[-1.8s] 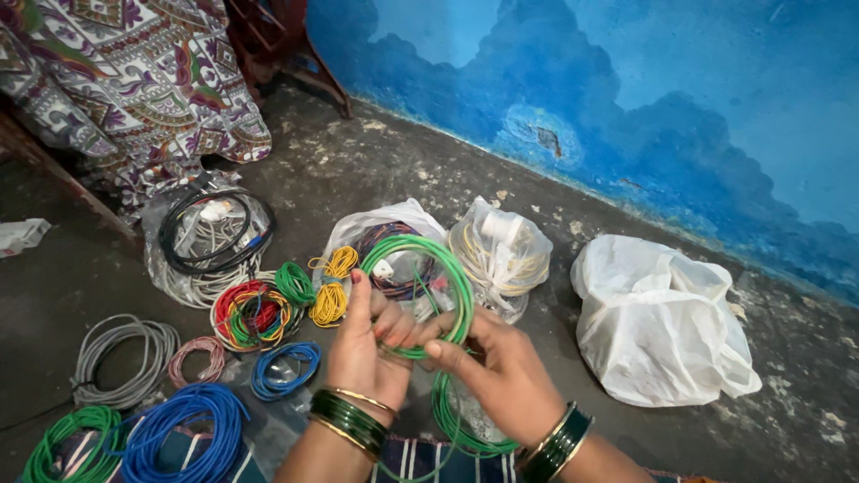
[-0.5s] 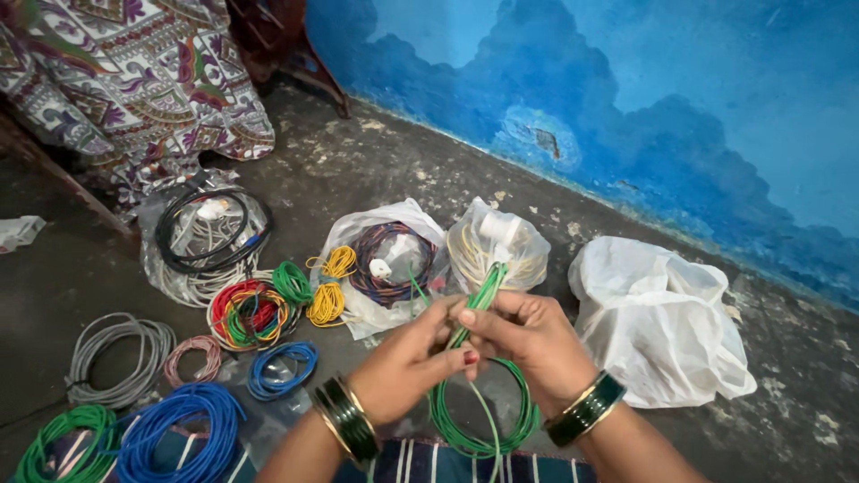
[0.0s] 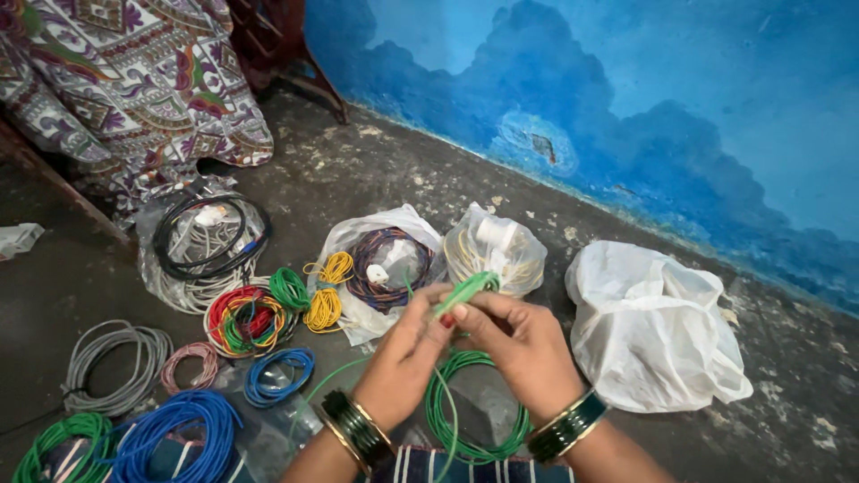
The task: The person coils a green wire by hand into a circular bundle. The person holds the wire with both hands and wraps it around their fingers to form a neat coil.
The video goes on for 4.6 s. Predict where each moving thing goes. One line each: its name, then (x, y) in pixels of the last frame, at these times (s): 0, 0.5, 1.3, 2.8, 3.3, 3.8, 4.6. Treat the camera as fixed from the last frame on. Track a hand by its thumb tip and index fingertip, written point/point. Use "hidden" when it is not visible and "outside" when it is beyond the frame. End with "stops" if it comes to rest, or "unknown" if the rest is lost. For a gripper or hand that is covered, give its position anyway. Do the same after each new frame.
light green wire coil: (460, 295) (374, 265) (465, 317) (457, 344) (442, 326) (433, 315) (448, 333)
left hand: (443, 319)/(452, 293) (325, 265)/(341, 273) (466, 369)/(465, 350) (419, 314)/(434, 330) (389, 293)/(406, 319) (375, 287)/(390, 309) (394, 293)/(404, 327)
right hand: (463, 315)/(447, 307) (407, 399)/(394, 402) (571, 258)/(469, 282) (500, 310)/(465, 273) (491, 311)/(469, 250) (477, 348)/(465, 258) (489, 306)/(471, 271)

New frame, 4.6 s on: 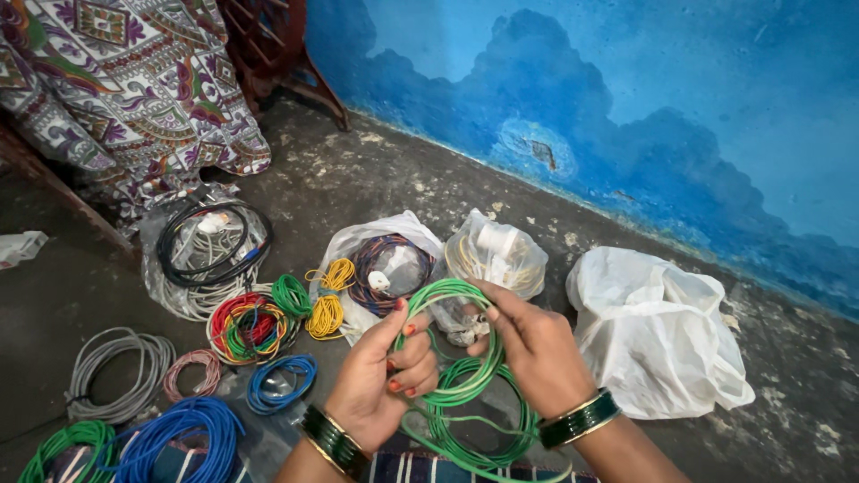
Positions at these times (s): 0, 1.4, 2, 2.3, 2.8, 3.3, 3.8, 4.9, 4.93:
light green wire coil: (450, 341) (451, 356) (456, 362) (460, 366) (470, 371) (349, 260) (398, 273) (401, 281) (408, 284)
left hand: (396, 301)/(406, 335) (415, 311)/(415, 345) (415, 314)/(409, 348) (422, 307)/(411, 353) (435, 313)/(425, 354) (305, 254)/(324, 279) (340, 268)/(361, 302) (366, 277)/(374, 310) (378, 282)/(386, 313)
right hand: (490, 313)/(472, 278) (499, 324)/(472, 270) (474, 317)/(449, 298) (478, 316)/(449, 298) (486, 320)/(454, 300) (432, 375)/(397, 373) (461, 377)/(449, 353) (484, 331)/(469, 324) (492, 321)/(477, 319)

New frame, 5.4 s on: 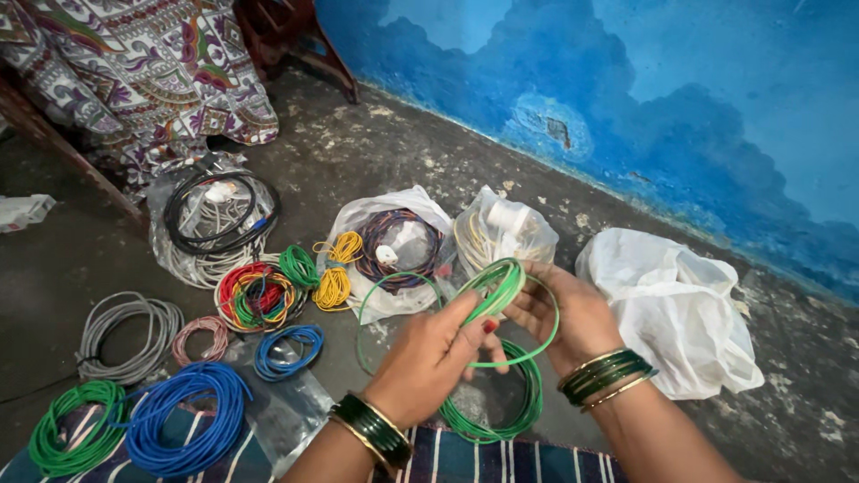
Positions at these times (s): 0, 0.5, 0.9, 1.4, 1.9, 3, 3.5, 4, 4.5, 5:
light green wire coil: (491, 295) (475, 310) (468, 315) (450, 323) (460, 326) (324, 250) (377, 259) (419, 259) (447, 282) (419, 284)
left hand: (484, 319)/(496, 314) (505, 344)/(501, 314) (492, 335)/(498, 318) (425, 288)/(442, 309) (412, 273)/(451, 305) (265, 205)/(266, 258) (314, 223)/(323, 272) (408, 242)/(411, 258) (440, 282)/(445, 291) (367, 248)/(372, 278)
right hand: (544, 267)/(519, 267) (529, 272)/(500, 268) (520, 272)/(471, 271) (485, 310)/(469, 252) (496, 297)/(466, 257) (546, 245)/(596, 185) (449, 387)/(429, 358) (559, 243)/(523, 241) (471, 316)/(454, 270) (543, 253)/(542, 236)

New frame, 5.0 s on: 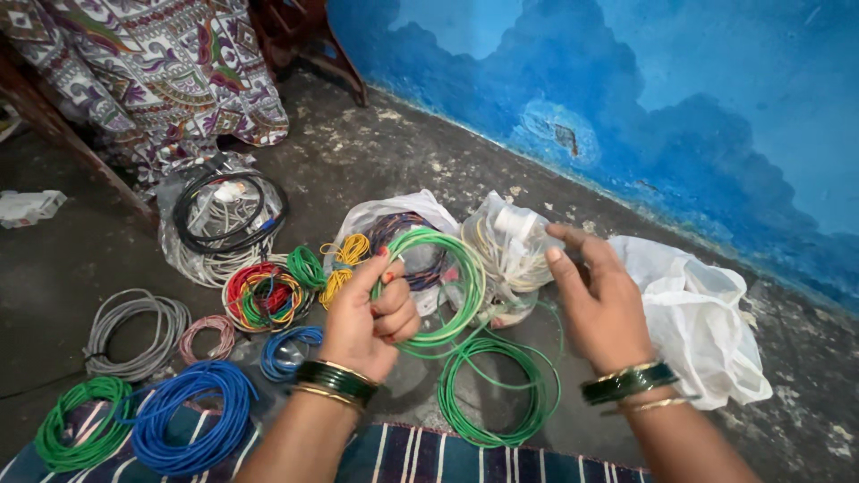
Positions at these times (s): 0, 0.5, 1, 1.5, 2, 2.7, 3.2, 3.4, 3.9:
light green wire coil: (429, 288) (444, 289) (471, 333) (493, 344) (469, 321) (463, 320) (465, 298) (448, 290) (458, 282)
left hand: (378, 251)/(383, 281) (383, 262)/(397, 293) (429, 281)/(426, 313) (487, 321)/(488, 346) (513, 357)/(498, 335) (503, 345)/(486, 330) (486, 350)/(494, 332) (477, 332)/(476, 326) (456, 300)/(452, 280)
right hand: (553, 260)/(552, 243) (486, 296)/(457, 287) (506, 298)/(487, 280) (504, 332)/(492, 310) (533, 307)/(512, 267) (556, 286)/(518, 277) (547, 296)/(530, 305) (517, 299)/(508, 317) (468, 332)/(479, 298)

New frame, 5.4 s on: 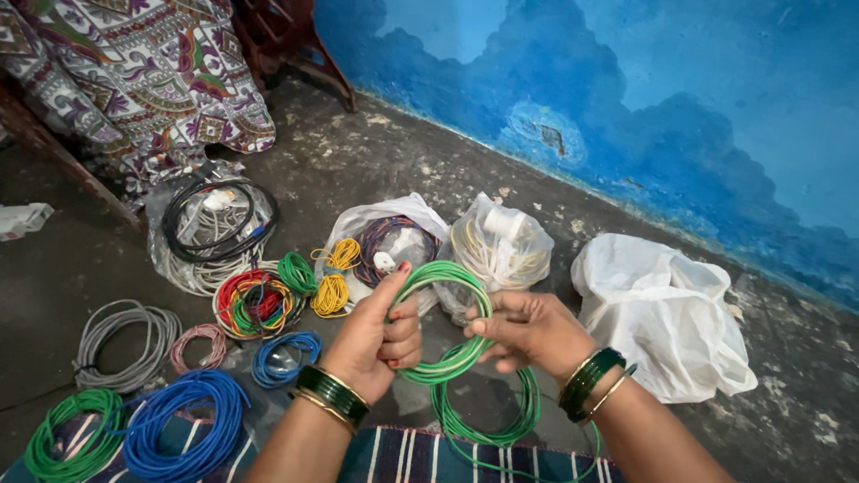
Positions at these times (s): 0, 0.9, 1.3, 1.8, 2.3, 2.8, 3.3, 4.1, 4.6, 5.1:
light green wire coil: (440, 322) (456, 332) (460, 340) (466, 357) (471, 350) (471, 344) (408, 301) (434, 311) (439, 311) (449, 318)
left hand: (400, 266)/(389, 317) (419, 278)/(416, 324) (421, 284)/(419, 327) (441, 302)/(442, 342) (439, 293)/(418, 330) (444, 288)/(437, 319) (363, 265)/(358, 306) (397, 266)/(387, 307) (387, 264)/(387, 310) (405, 272)/(403, 317)
right hand: (478, 325)/(468, 316) (489, 313)/(481, 273) (496, 307)/(486, 280) (508, 320)/(451, 285) (487, 305)/(450, 281) (482, 287)/(450, 273) (494, 304)/(489, 330) (486, 302)/(480, 302) (497, 287)/(474, 292) (494, 284)/(482, 291)

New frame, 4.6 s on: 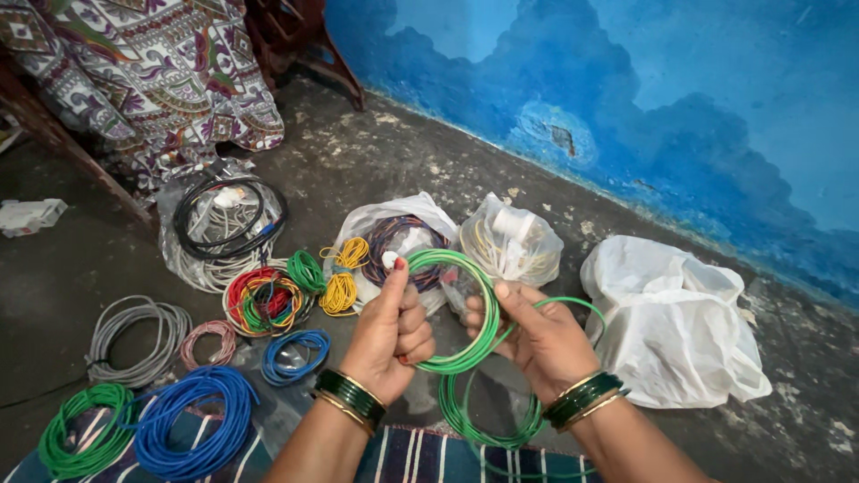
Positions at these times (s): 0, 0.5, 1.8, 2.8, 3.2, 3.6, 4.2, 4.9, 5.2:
light green wire coil: (447, 311) (457, 318) (477, 338) (476, 347) (513, 320) (486, 325) (492, 326) (535, 363) (504, 329)
left hand: (395, 264)/(395, 309) (413, 272)/(411, 317) (432, 275)/(464, 303) (438, 288)/(437, 324) (508, 334)/(507, 321) (522, 370)/(508, 348) (510, 377)/(513, 362) (532, 429)/(537, 421) (511, 392)/(518, 380)
right hand: (506, 288)/(482, 293) (502, 284)/(490, 291) (510, 283)/(504, 306) (503, 289)/(483, 290) (539, 268)/(496, 268) (543, 273)/(516, 278) (517, 288)/(509, 306) (560, 264)/(538, 275) (539, 282)/(538, 282)

